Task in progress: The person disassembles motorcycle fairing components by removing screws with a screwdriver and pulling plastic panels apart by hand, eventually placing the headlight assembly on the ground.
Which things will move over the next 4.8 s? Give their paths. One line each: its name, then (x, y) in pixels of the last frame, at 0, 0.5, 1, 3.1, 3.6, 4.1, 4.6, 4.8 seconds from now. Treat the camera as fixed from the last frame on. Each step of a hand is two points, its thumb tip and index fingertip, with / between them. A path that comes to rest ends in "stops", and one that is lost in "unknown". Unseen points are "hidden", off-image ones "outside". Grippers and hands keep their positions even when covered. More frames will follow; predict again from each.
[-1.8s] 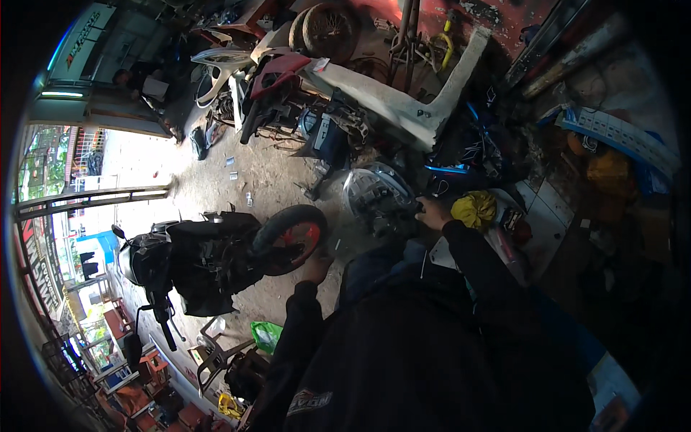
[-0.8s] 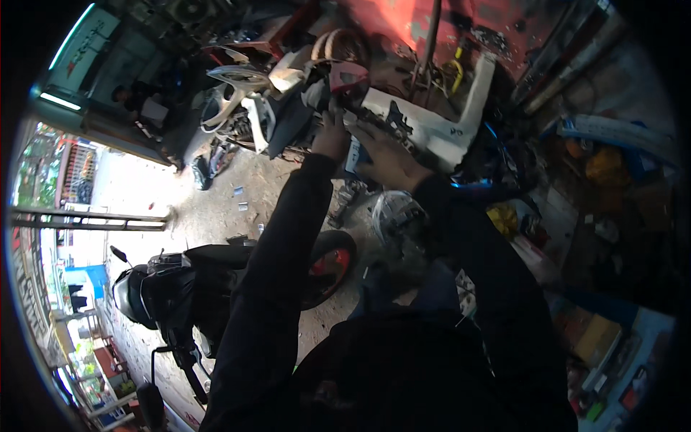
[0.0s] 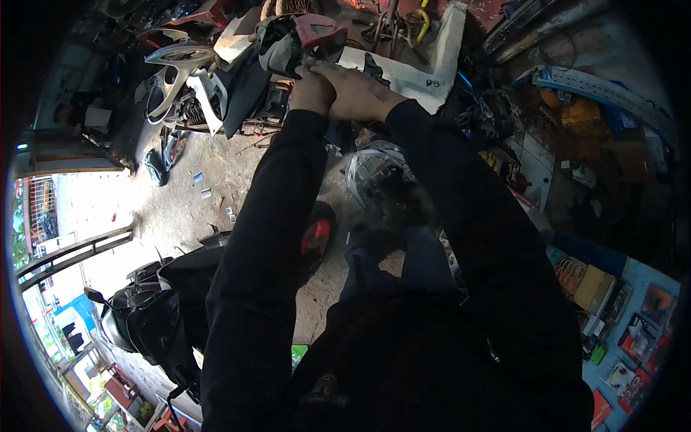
left hand: (325, 81)/(315, 73) (320, 89)/(303, 66) (366, 171)/(362, 161) (341, 323)/(346, 312) (315, 324)/(319, 315) (361, 343)/(367, 335) (355, 357)/(357, 352) (376, 340)/(379, 336)
right hand: (327, 112)/(317, 65) (334, 144)/(328, 89) (401, 217)/(395, 179) (371, 364)/(376, 356) (358, 368)/(366, 360) (360, 383)/(367, 376) (369, 363)/(376, 357) (387, 342)/(394, 338)

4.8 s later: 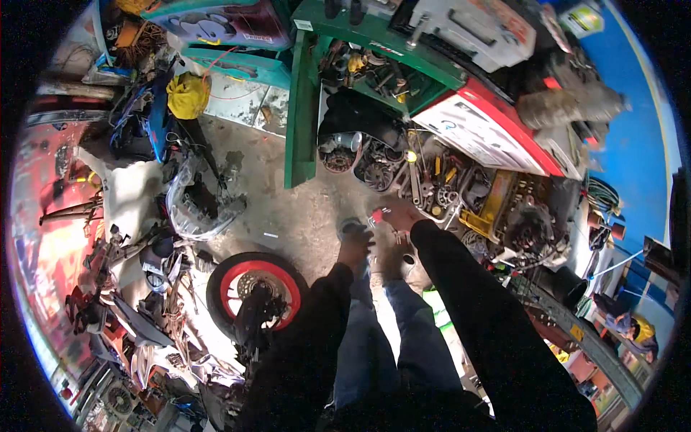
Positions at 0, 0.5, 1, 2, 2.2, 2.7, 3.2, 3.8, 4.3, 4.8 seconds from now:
large black fairing panel: (362, 117) (360, 112) (358, 127) (352, 189) (350, 190) (355, 192) (341, 264) (225, 295) (170, 278) (150, 282)
small black cover with round emblem: hidden hidden hidden (400, 115) (399, 115) (423, 139) (368, 285) (275, 313) (188, 287) (165, 289)
left hand: (368, 237)/(369, 226) (350, 201)/(353, 200) (384, 206)/(373, 184) (338, 219)/(340, 207) (335, 218)/(337, 206) (338, 216)/(343, 208) (340, 276)/(343, 272) (269, 342)/(261, 329) (201, 326)/(198, 314) (177, 317)/(178, 310)
right hand: (381, 215)/(382, 198) (373, 149)/(374, 139) (372, 194)/(375, 173) (399, 126)/(400, 115) (401, 122)/(401, 115) (422, 145)/(418, 141) (380, 276)/(372, 268) (269, 310)/(261, 277) (204, 293)/(186, 254) (168, 294)/(156, 267)

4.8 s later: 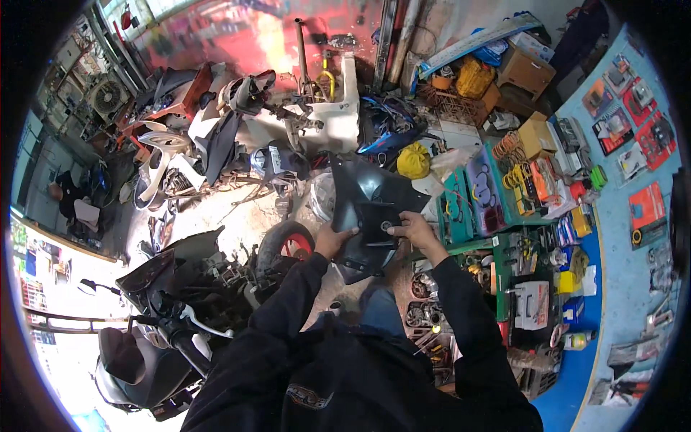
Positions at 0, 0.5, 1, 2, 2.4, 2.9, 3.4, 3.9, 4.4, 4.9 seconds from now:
large black fairing panel: (370, 205) (367, 185) (373, 175) (367, 126) (379, 104) (384, 93) (393, 86) (386, 100) (382, 119) (376, 125)
small black cover with round emblem: (382, 224) (401, 191) (393, 192) (383, 141) (395, 121) (403, 107) (409, 101) (404, 116) (401, 127) (393, 122)
left hand: (354, 230)/(348, 225) (348, 197)/(346, 205) (374, 191)/(366, 198) (355, 137)/(355, 141) (365, 133)/(366, 130) (376, 118)/(375, 115) (387, 105)/(387, 103) (382, 115)/(379, 114) (379, 133)/(376, 132) (373, 145)/(368, 145)
right hand: (389, 230)/(393, 216) (406, 198)/(405, 194) (397, 192)/(397, 200) (389, 136)/(388, 140) (402, 117)/(401, 120) (411, 100)/(408, 104) (417, 97)/(415, 101) (409, 108)/(409, 114) (405, 117)/(406, 125) (397, 116)/(397, 121)

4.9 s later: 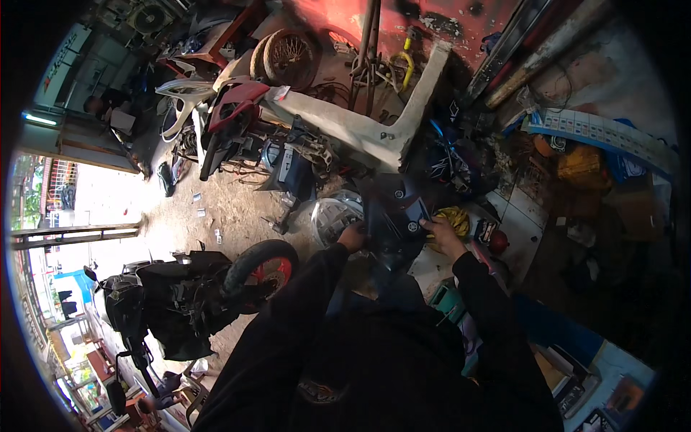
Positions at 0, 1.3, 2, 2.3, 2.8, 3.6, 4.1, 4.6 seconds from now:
large black fairing panel: (391, 211) (362, 158) (369, 149) (355, 137) (377, 150) (457, 124) (439, 102) (415, 92)
small black cover with round emblem: (410, 225) (375, 205) (387, 197) (412, 182) (417, 190) (456, 154) (441, 126) (415, 107)
left hand: (370, 237)/(369, 227) (339, 199)/(338, 183) (343, 195)/(342, 174) (335, 185)/(333, 165) (359, 195)/(357, 173) (378, 163)/(374, 157) (377, 135)/(365, 130) (367, 130)/(341, 119)
right hand: (421, 221)/(419, 222) (384, 209)/(387, 203) (398, 201)/(401, 194) (426, 186)/(430, 180) (436, 188)/(436, 184) (465, 155)/(464, 151) (449, 125)/(447, 123) (419, 105)/(418, 103)

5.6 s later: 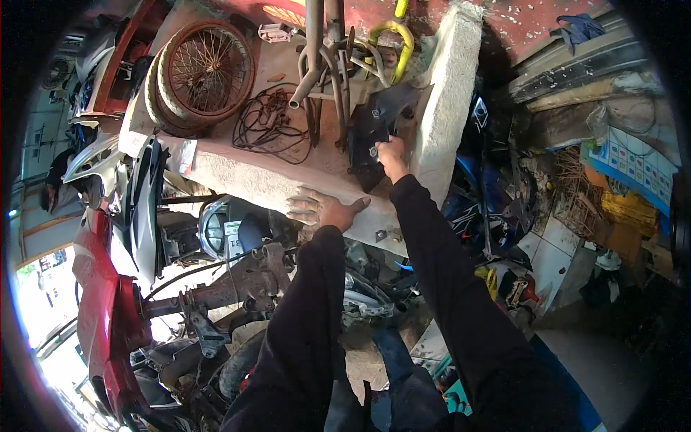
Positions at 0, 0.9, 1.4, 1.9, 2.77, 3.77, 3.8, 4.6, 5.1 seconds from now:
small black cover with round emblem: (373, 148) (371, 172) (398, 210) (433, 236) (446, 232) (427, 245) stops
grey metal mounting bracket: hidden (489, 217) (489, 217) (478, 190) (492, 183) (352, 131) (355, 128) (323, 104) hidden
left hand: (361, 202)/(291, 197) (349, 190)/(317, 194) (369, 217)/(345, 201) (430, 246)/(422, 232) (456, 226)/(447, 214) (382, 179)/(392, 172) (382, 173)/(392, 166) (411, 140)/(422, 142) (401, 258)/(398, 251)
right hand: (366, 144)/(369, 141) (390, 191)/(391, 178) (422, 234)/(420, 217) (485, 216)/(510, 194) (533, 212)/(537, 188) (509, 197)/(510, 178) (504, 202)/(505, 185) (454, 239)/(454, 221) (418, 259)/(420, 241)

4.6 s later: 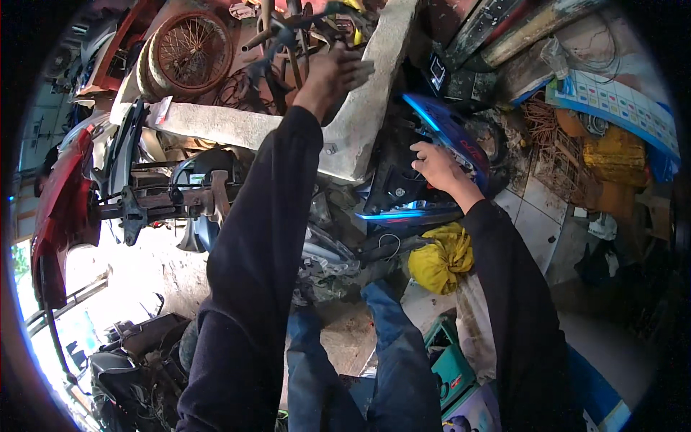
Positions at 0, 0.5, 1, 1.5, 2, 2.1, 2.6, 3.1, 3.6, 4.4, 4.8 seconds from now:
clear and silver headlight assembly: (324, 268) (324, 268) (298, 272) (294, 272) (300, 265) stops
black panel with red stripes: (293, 189) (293, 189) (293, 189) (293, 189) (291, 189) (289, 187) (307, 182) (309, 202) (315, 228) (318, 213) (327, 238)
dusty grey plastic cover: (325, 204) (325, 204) (325, 204) (325, 204) (331, 205) (331, 199) (329, 199) (332, 211) (338, 237) (314, 212) (315, 220)
left hand: (341, 45)/(360, 56) (352, 179)/(351, 175) (291, 262)/(287, 246) (296, 249)/(294, 234) (316, 217)/(314, 201) (315, 209)/(314, 191) (300, 181)/(301, 173) (285, 186)/(279, 180) (283, 199)/(279, 200) (297, 196)/(303, 190) (300, 204)/(306, 206)
right hand: (412, 162)/(412, 147) (372, 183)/(375, 165) (337, 259)/(342, 245) (332, 252)/(337, 238) (338, 213)/(344, 199) (340, 206)/(344, 192) (340, 200)/(340, 189) (323, 216)/(337, 200) (332, 236)/(343, 226) (337, 217)/(327, 208) (327, 223)/(327, 202)

